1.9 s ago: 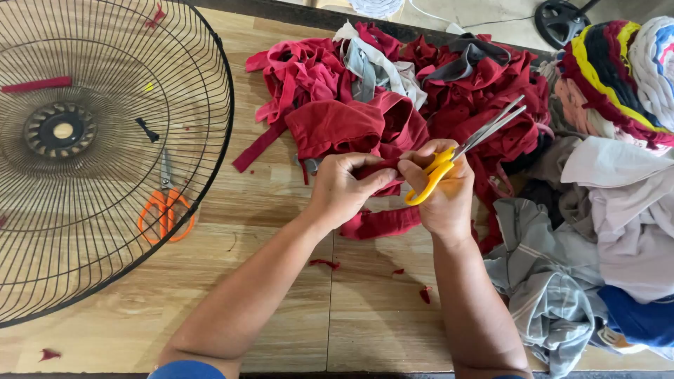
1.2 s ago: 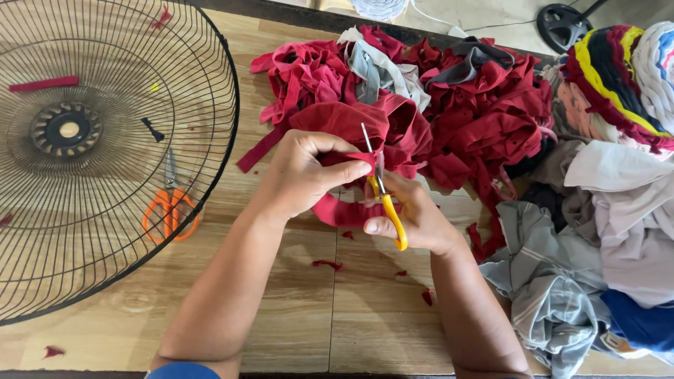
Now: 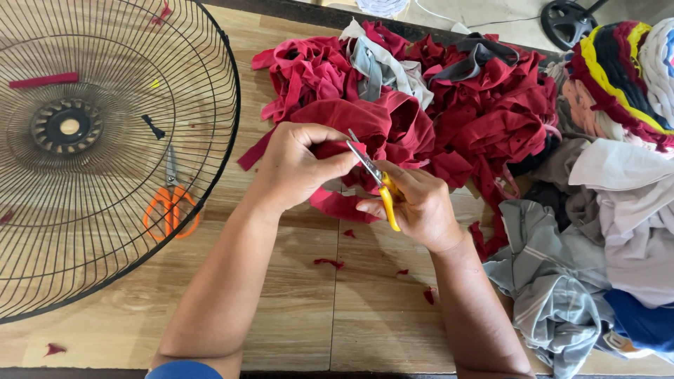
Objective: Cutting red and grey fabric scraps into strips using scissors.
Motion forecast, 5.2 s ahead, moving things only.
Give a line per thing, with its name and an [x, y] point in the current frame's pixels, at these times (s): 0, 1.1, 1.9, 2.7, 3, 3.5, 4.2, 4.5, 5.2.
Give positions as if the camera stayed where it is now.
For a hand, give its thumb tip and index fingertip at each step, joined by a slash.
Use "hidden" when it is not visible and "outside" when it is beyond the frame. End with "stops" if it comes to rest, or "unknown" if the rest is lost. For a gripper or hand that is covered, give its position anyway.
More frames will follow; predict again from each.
yellow-handled scissors: [380, 181] [381, 186] [377, 186] [451, 151] [462, 150] [432, 190] [449, 168] [454, 160] [403, 178]
long red fabric strip: [337, 184] [340, 191] [333, 189] [381, 184] [382, 185] [376, 186] [376, 185] [378, 183] [358, 180]
left hand: [356, 161]/[355, 150] [349, 179]/[356, 168] [341, 179]/[346, 169] [393, 179]/[391, 163] [395, 178]/[392, 165] [388, 162]/[387, 160] [387, 164]/[385, 157] [392, 170]/[389, 159] [371, 152]/[352, 123]
right hand: [358, 205]/[376, 164] [363, 210]/[376, 165] [368, 210]/[374, 176] [399, 173]/[416, 142] [408, 168]/[428, 137] [388, 178]/[424, 138] [393, 169]/[417, 132] [396, 169]/[416, 138] [384, 223]/[383, 189]

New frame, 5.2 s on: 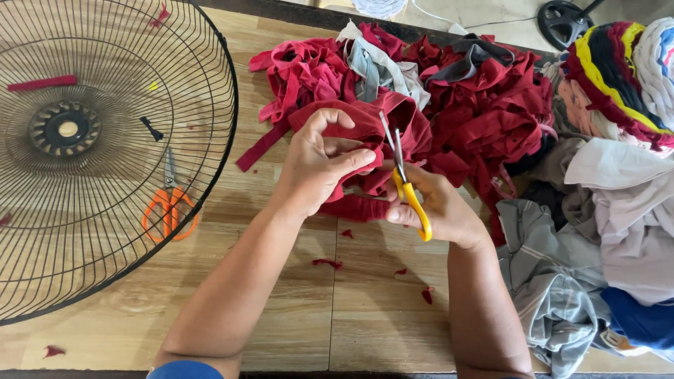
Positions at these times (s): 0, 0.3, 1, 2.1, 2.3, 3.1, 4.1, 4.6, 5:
yellow-handled scissors: [403, 179] [395, 184] [395, 183] [393, 183] [394, 183] [395, 174] [391, 167] [384, 161] [381, 159]
left hand: [372, 153]/[352, 124] [374, 157]/[351, 125] [377, 159]/[351, 120] [365, 163]/[344, 119] [365, 160]/[347, 118] [375, 159]/[377, 153] [382, 151]/[382, 148] [380, 145]/[377, 142] [373, 139]/[371, 140]
right hand: [385, 224]/[383, 190] [389, 230]/[379, 193] [389, 227]/[382, 187] [383, 225]/[383, 175] [380, 220]/[384, 172] [373, 203]/[392, 153] [364, 190]/[390, 143] [355, 184]/[392, 140] [353, 180]/[390, 138]

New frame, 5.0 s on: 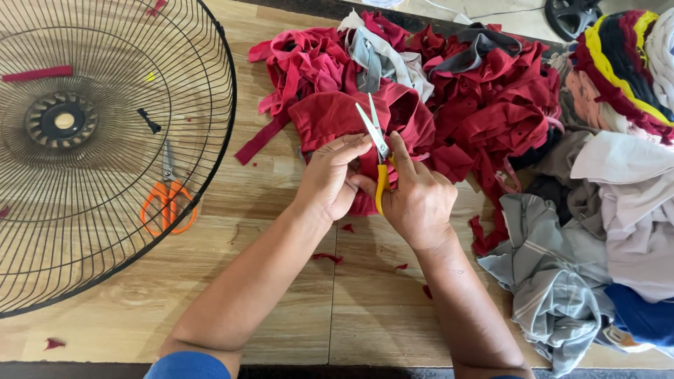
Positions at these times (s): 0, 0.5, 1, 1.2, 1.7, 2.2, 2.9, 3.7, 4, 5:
yellow-handled scissors: [382, 156] [428, 154] [431, 165] [451, 145] [458, 138] [556, 152] [566, 142] [432, 139] [436, 145] [465, 131]
long red fabric strip: [365, 171] [373, 175] [380, 178] [382, 177] [385, 184] [439, 156] [500, 145] hidden hidden hidden
large red fabric piece: [350, 113] [350, 113] [350, 113] [350, 113] [350, 113] [350, 113] [389, 125] [352, 110] [352, 114] [375, 137]
left hand: [374, 135]/[372, 136] [379, 136]/[375, 133] [393, 156]/[392, 150] [388, 160]/[388, 152] [396, 171]/[397, 157] [380, 191]/[372, 196] [380, 119]/[369, 131] [283, 74]/[289, 89] [275, 74]/[280, 85] [349, 119]/[355, 123]
right hand: [354, 177]/[392, 134] [393, 158]/[424, 118] [393, 166]/[418, 123] [405, 158]/[424, 120] [413, 150]/[427, 124] [539, 126]/[549, 127] [547, 135]/[571, 121] [395, 157]/[413, 143] [403, 178]/[414, 149] [421, 136]/[457, 116]

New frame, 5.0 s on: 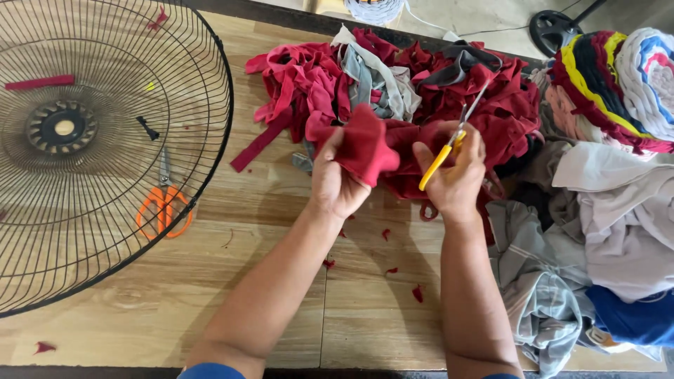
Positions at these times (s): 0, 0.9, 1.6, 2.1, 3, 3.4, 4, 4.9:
yellow-handled scissors: [453, 140] [470, 146] [440, 154] [460, 141] [403, 114] [550, 50] [523, 61] [460, 88]
large red fabric piece: [369, 145] [388, 150] [391, 190] [386, 166] [320, 139] [406, 159] [415, 143] [378, 164]
left hand: [344, 129]/[349, 132] [404, 203]/[410, 163] [383, 156]/[350, 167] [380, 114]/[389, 111] [296, 70]/[343, 70] [367, 215]/[376, 192] [398, 108]/[403, 93] [374, 169]/[378, 162]
right hand: [412, 145]/[445, 126] [420, 150]/[447, 148] [412, 182]/[426, 169] [450, 143]/[439, 153] [370, 141]/[382, 121] [500, 43]/[515, 50] [498, 51]/[494, 58] [433, 95]/[440, 80]

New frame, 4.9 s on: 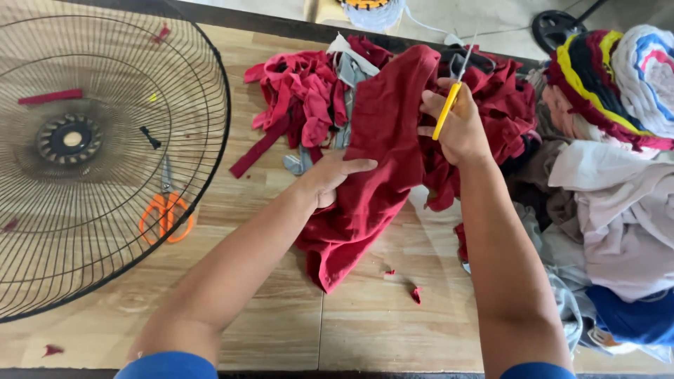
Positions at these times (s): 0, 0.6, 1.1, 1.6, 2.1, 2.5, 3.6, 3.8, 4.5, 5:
yellow-handled scissors: [456, 87] [504, 75] [391, 153] [354, 172] [354, 176] [366, 174] [369, 179] [376, 176] [385, 171] [392, 168]
large red fabric piece: [377, 163] [389, 151] [370, 88] [360, 96] [354, 105] [363, 114] [367, 113] [370, 115] [373, 117] [368, 116]
left hand: [373, 167]/[377, 161] [365, 70]/[399, 72] [345, 58]/[360, 66] [359, 99]/[347, 79] [335, 107]/[338, 123] [358, 124]/[362, 136] [358, 125]/[365, 137] [367, 132]/[374, 146] [376, 140]/[386, 153] [372, 137]/[382, 162]
right hand: [430, 95]/[437, 80] [471, 84]/[480, 64] [375, 165]/[370, 152] [338, 179]/[340, 194] [335, 185]/[344, 195] [347, 182]/[356, 181] [350, 188]/[361, 186] [355, 183]/[368, 187] [363, 176]/[373, 182] [375, 172]/[378, 180]

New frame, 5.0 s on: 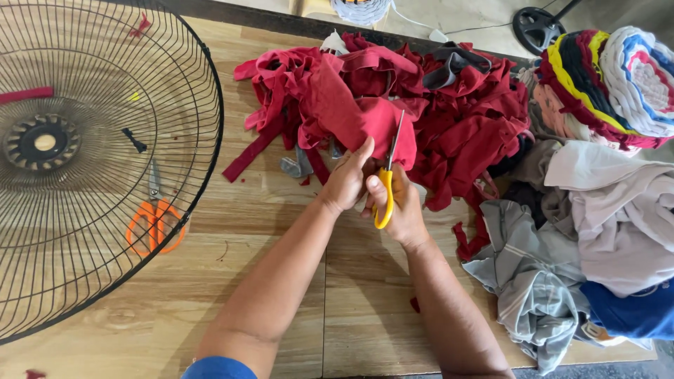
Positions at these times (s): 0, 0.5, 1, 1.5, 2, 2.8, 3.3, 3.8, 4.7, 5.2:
yellow-handled scissors: [388, 172] [387, 172] [391, 170] [385, 171] [372, 187] [387, 187] [387, 185] [384, 184] [382, 182] [380, 179]
left hand: [368, 140]/[379, 166] [378, 136]/[375, 167] [377, 143]/[380, 173] [382, 148]/[378, 131] [370, 139]/[356, 140] [358, 167]/[362, 153] [357, 162]/[361, 142] [359, 177]/[368, 149] [361, 139]/[365, 131] [359, 162]/[368, 142]
right hand: [371, 176]/[372, 183] [369, 178]/[369, 180] [374, 175]/[373, 186] [369, 176]/[368, 191] [360, 201]/[359, 203] [372, 215]/[376, 199] [373, 210]/[377, 202] [369, 209]/[373, 198] [367, 204]/[370, 198] [364, 198]/[369, 198]

